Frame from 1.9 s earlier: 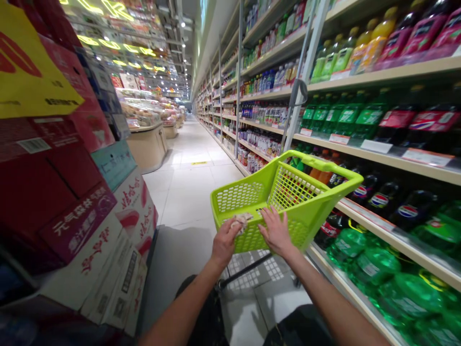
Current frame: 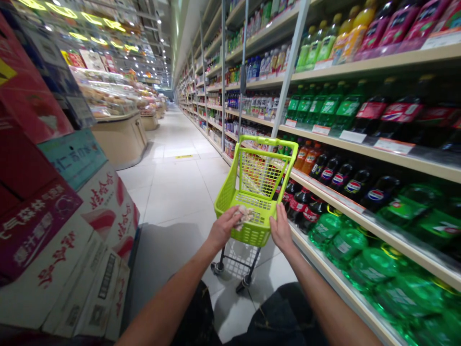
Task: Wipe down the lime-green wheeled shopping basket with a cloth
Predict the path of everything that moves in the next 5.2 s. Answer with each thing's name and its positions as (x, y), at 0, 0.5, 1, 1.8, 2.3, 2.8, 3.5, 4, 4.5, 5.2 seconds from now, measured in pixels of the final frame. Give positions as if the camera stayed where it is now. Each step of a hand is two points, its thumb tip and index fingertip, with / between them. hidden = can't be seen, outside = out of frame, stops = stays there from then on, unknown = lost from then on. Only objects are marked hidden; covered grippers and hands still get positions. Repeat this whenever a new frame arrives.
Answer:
patterned white cloth: (241, 215) (229, 212) (234, 211) (229, 213) (235, 215) (229, 211) (234, 221) (230, 241) (227, 236) (248, 222)
left hand: (236, 221)/(243, 215) (234, 221)/(240, 212) (234, 221)/(241, 214) (228, 223)/(236, 216) (238, 226)/(246, 221) (231, 221)/(238, 215) (227, 234)/(229, 221) (221, 230)/(231, 237) (210, 238)/(212, 233) (216, 228)/(225, 216)
right hand: (271, 216)/(276, 204) (269, 219)/(269, 207) (268, 226)/(267, 212) (275, 227)/(273, 213) (277, 226)/(276, 212) (268, 229)/(264, 217) (243, 244)/(241, 227) (234, 244)/(229, 229) (230, 243)/(221, 243) (249, 241)/(238, 234)

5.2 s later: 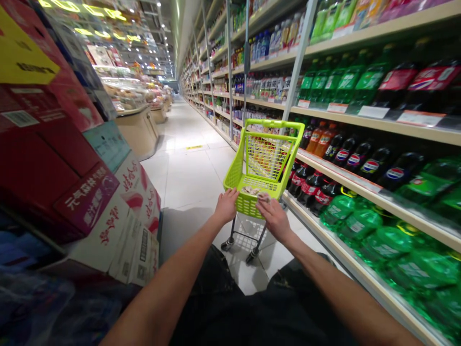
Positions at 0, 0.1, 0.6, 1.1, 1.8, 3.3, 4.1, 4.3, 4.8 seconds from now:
patterned white cloth: (262, 199) (267, 198) (259, 213) (244, 217) (266, 202) (281, 195) (270, 200) (291, 198) (294, 205)
left hand: (233, 204)/(240, 194) (233, 205)/(242, 195) (234, 207)/(247, 197) (223, 212)/(230, 200) (237, 215)/(244, 203) (239, 204)/(246, 197) (253, 213)/(263, 201) (258, 214)/(269, 202) (259, 200)/(270, 190)
right hand: (263, 215)/(253, 209) (267, 215)/(257, 210) (259, 222)/(251, 219) (243, 222)/(237, 219) (266, 219)/(258, 213) (282, 208)/(274, 198) (280, 210)/(268, 199) (291, 208)/(281, 198) (296, 213)/(287, 201)

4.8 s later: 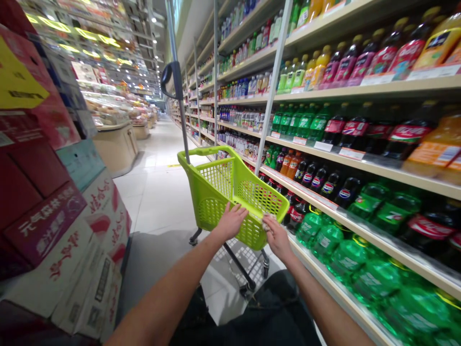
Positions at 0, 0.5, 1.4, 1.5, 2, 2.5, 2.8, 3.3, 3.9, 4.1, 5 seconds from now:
lime-green wheeled shopping basket: (234, 199) (235, 200) (248, 205) (248, 207) (247, 206) (248, 206) (246, 205) (244, 204) (247, 204) (242, 200) (242, 201)
patterned white cloth: (267, 223) (259, 212) (242, 200) (226, 195) (221, 192) (209, 188) (257, 203) (295, 210) (304, 238) (311, 216) (290, 214)
left hand: (237, 220)/(247, 210) (225, 214)/(234, 202) (217, 207)/(224, 193) (213, 205)/(219, 192) (209, 204)/(217, 192) (192, 201)/(201, 184) (206, 205)/(213, 189) (221, 207)/(227, 192) (243, 225)/(250, 211) (251, 229)/(259, 215) (251, 234)/(258, 221)
right hand: (270, 231)/(261, 220) (261, 223)/(253, 212) (243, 209)/(237, 196) (230, 207)/(223, 192) (224, 203)/(218, 189) (213, 198)/(207, 185) (252, 212)/(247, 198) (288, 219)/(284, 206) (302, 240)/(299, 226) (305, 232)/(304, 217) (289, 232)/(283, 220)

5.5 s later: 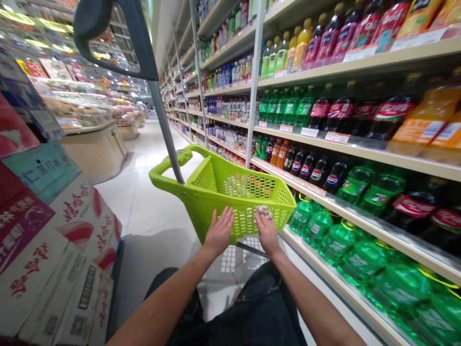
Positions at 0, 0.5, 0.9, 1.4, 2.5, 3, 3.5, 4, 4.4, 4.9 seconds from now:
lime-green wheeled shopping basket: (228, 197) (230, 199) (228, 199) (229, 198) (226, 200) (226, 201) (226, 201) (226, 201) (225, 202) (223, 207)
patterned white cloth: (263, 212) (250, 222) (245, 216) (236, 217) (217, 210) (199, 198) (187, 197) (189, 188) (197, 190) (171, 139)
left hand: (227, 229)/(234, 215) (218, 230)/(226, 216) (215, 230)/(222, 215) (208, 230)/(216, 215) (186, 233)/(193, 214) (175, 237)/(183, 215) (167, 241)/(173, 217) (166, 228)/(168, 205) (163, 199)/(164, 178) (161, 202)/(166, 180)
right hand: (262, 227)/(255, 216) (251, 231)/(242, 222) (246, 228)/(237, 219) (238, 228)/(228, 220) (218, 226)/(208, 217) (201, 217)/(191, 208) (188, 219)/(179, 211) (192, 199)/(183, 188) (199, 200)/(189, 188) (178, 159)/(163, 143)

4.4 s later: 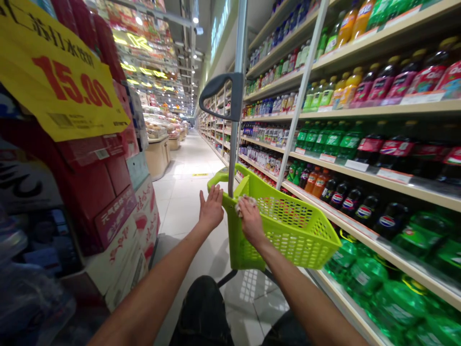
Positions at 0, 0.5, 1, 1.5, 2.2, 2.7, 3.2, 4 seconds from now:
patterned white cloth: (246, 205) (242, 161) (227, 168) (236, 198) (286, 221) (302, 228) (316, 236) (297, 229)
left hand: (219, 207)/(222, 189) (218, 209)/(223, 191) (218, 212)/(222, 193) (216, 213)/(222, 193) (240, 221)/(246, 206) (256, 229)/(261, 214) (260, 235)/(265, 218) (262, 237)/(266, 219)
right hand: (247, 214)/(240, 201) (243, 176)/(236, 163) (233, 183)/(221, 177) (239, 211)/(231, 202) (278, 229)/(272, 217) (302, 239)/(294, 226) (318, 247)/(311, 233) (298, 239)/(292, 225)

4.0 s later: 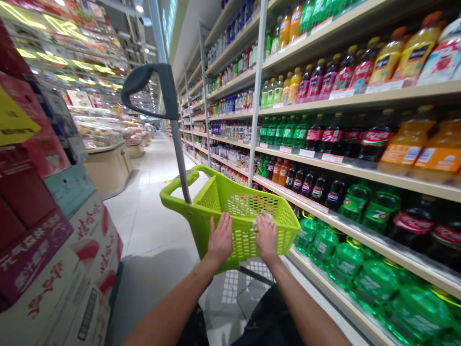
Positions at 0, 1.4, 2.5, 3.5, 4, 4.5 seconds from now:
patterned white cloth: (263, 220) (207, 204) (225, 240) (261, 230) (276, 227) (291, 240)
left hand: (229, 236)/(232, 218) (179, 221)/(182, 202) (198, 234)/(207, 214) (235, 241)/(243, 224) (249, 243)/(257, 226) (254, 243)/(262, 227)
right hand: (264, 230)/(258, 218) (207, 214)/(201, 202) (225, 244)/(215, 234) (262, 245)/(254, 233) (274, 244)/(266, 232) (292, 251)/(283, 237)

